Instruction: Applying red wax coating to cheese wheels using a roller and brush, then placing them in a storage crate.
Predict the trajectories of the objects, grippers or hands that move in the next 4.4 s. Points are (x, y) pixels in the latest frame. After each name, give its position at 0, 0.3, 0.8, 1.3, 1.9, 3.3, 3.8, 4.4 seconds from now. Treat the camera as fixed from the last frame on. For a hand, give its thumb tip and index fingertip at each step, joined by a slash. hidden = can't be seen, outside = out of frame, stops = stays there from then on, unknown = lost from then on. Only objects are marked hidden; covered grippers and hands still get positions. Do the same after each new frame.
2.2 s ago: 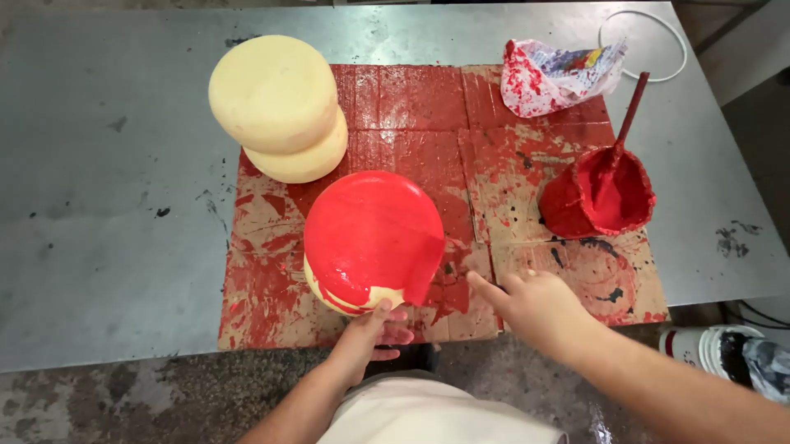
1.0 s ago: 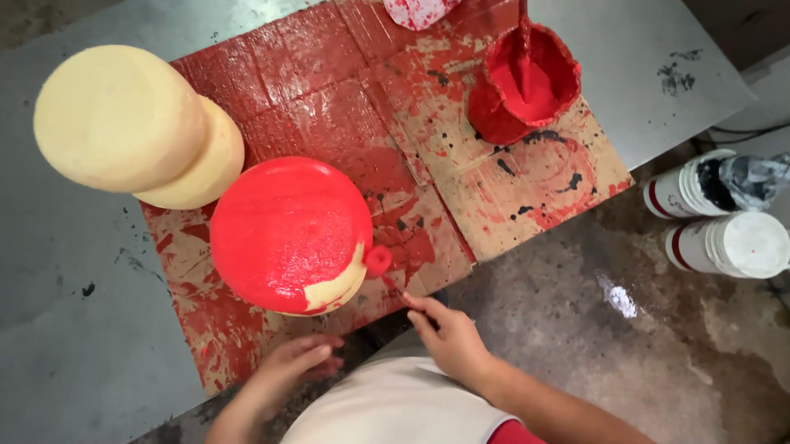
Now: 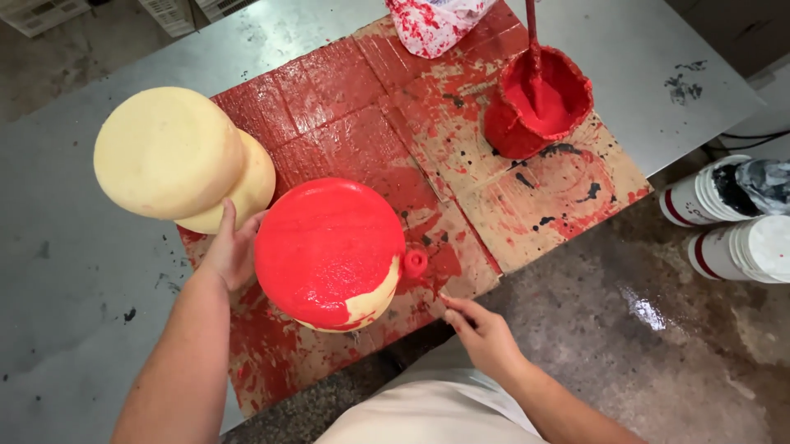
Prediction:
small wax roller with black handle: (432, 289) (430, 267) (421, 243) (337, 236) (410, 225) (386, 312) (420, 293) (414, 309)
left hand: (223, 198)/(283, 210) (212, 204)/(275, 213) (200, 278)/(249, 264) (203, 284)/(253, 266) (206, 287)/(259, 266) (205, 300)/(263, 272) (208, 307)/(265, 278) (212, 305)/(270, 276)
right hand: (451, 315)/(442, 301) (448, 293)/(440, 280) (459, 258)/(444, 245) (386, 246)/(354, 239) (442, 250)/(432, 238) (410, 305)/(430, 297) (437, 277)/(454, 270) (432, 293)/(444, 281)

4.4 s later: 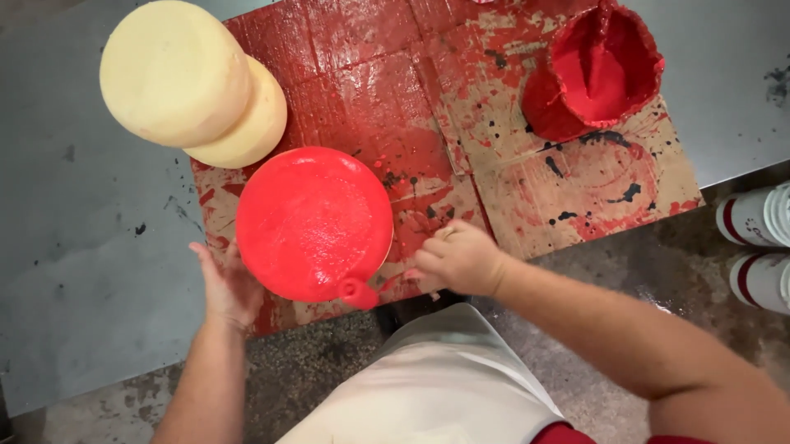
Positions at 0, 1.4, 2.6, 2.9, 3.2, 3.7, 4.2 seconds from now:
small wax roller with black handle: (390, 285) (392, 178) (406, 223) (407, 209) (410, 218) (407, 193) (398, 185)
left hand: (183, 245)/(253, 223) (240, 275)/(281, 245) (243, 315)/(288, 278) (241, 313)/(289, 276) (240, 314)/(289, 277) (246, 323)/(299, 284) (269, 319)/(325, 293)
right hand: (412, 273)/(428, 263) (403, 182)/(424, 212) (424, 227)/(415, 239) (424, 217)/(442, 245) (428, 223)/(422, 241) (415, 202)/(434, 231) (407, 193)/(429, 224)

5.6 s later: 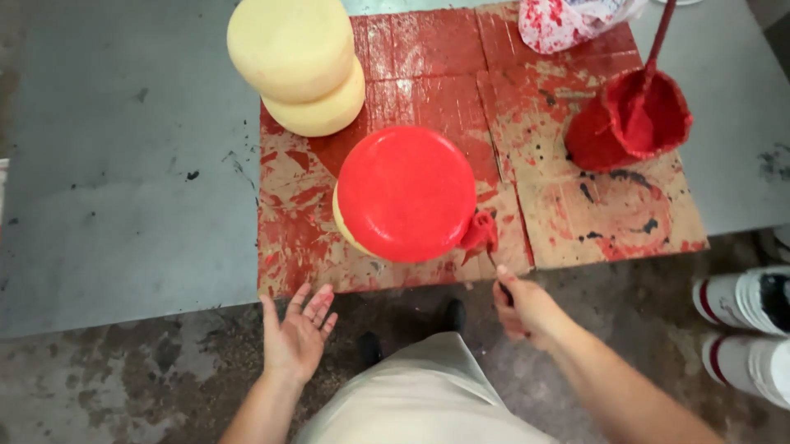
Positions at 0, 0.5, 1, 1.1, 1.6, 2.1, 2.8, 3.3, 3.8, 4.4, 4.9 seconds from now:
small wax roller with black handle: (491, 257) (466, 281) (362, 273) (346, 260) (460, 282) (376, 164) (411, 161) (652, 151) (624, 165) (628, 171) (640, 153)
left hand: (261, 297)/(308, 284) (248, 294)/(300, 286) (239, 296)/(291, 289) (243, 295)/(294, 288) (250, 276)/(301, 272) (273, 262)/(318, 256) (288, 253)/(330, 246) (292, 250)/(323, 250) (307, 244)/(342, 237) (316, 239)/(346, 242) (310, 230)/(358, 227)
right hand: (500, 266)/(507, 303) (479, 294)/(477, 332) (379, 284)/(378, 320) (363, 267)/(359, 303) (491, 314)/(496, 301) (404, 186)/(401, 175) (446, 185)/(434, 179) (642, 175)/(630, 194) (605, 190)/(598, 203) (612, 197)/(602, 208) (554, 151)/(535, 151)

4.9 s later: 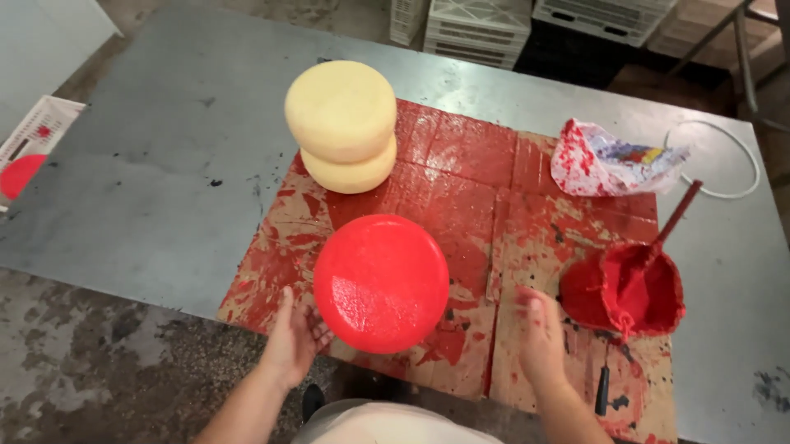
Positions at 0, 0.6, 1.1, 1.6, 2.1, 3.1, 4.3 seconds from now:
red-coated cheese wheel: (381, 282) (382, 285) (381, 289) (297, 304) outside outside outside
left hand: (283, 286)/(329, 298) (282, 274)/(332, 274) (282, 271)/(332, 275) (191, 296)/(250, 292) outside outside outside
right hand: (536, 302)/(521, 293) (457, 235)/(415, 262) (456, 240)/(417, 259) (381, 244)/(346, 263) (58, 266)/(34, 310) outside (20, 110)/(20, 110)

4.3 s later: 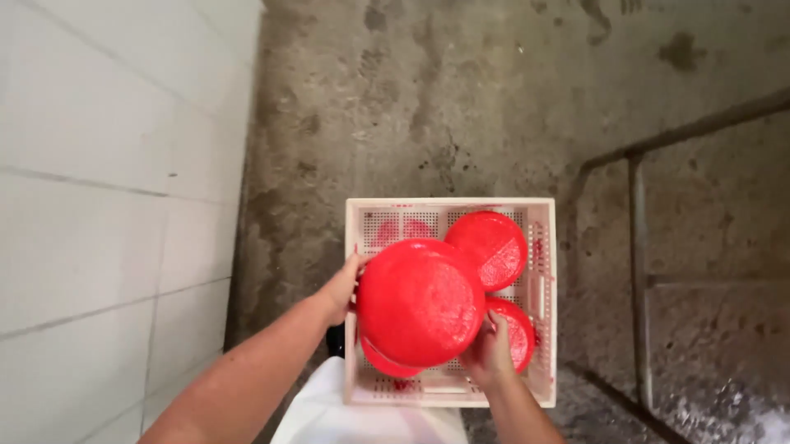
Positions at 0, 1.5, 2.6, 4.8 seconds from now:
red-coated cheese wheel: (420, 302) (400, 251) stops
left hand: (364, 256)/(384, 263) (375, 214)/(378, 222) (375, 234)/(363, 221) outside
right hand: (485, 307)/(464, 300) (436, 285)/(433, 260) (443, 287)/(458, 278) outside

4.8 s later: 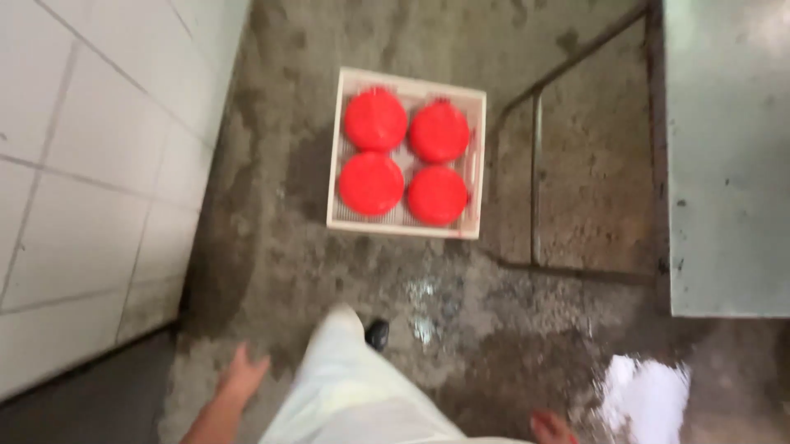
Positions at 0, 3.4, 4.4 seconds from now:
left hand: (266, 360)/(246, 348) outside outside
right hand: (533, 411)/(538, 403) outside outside

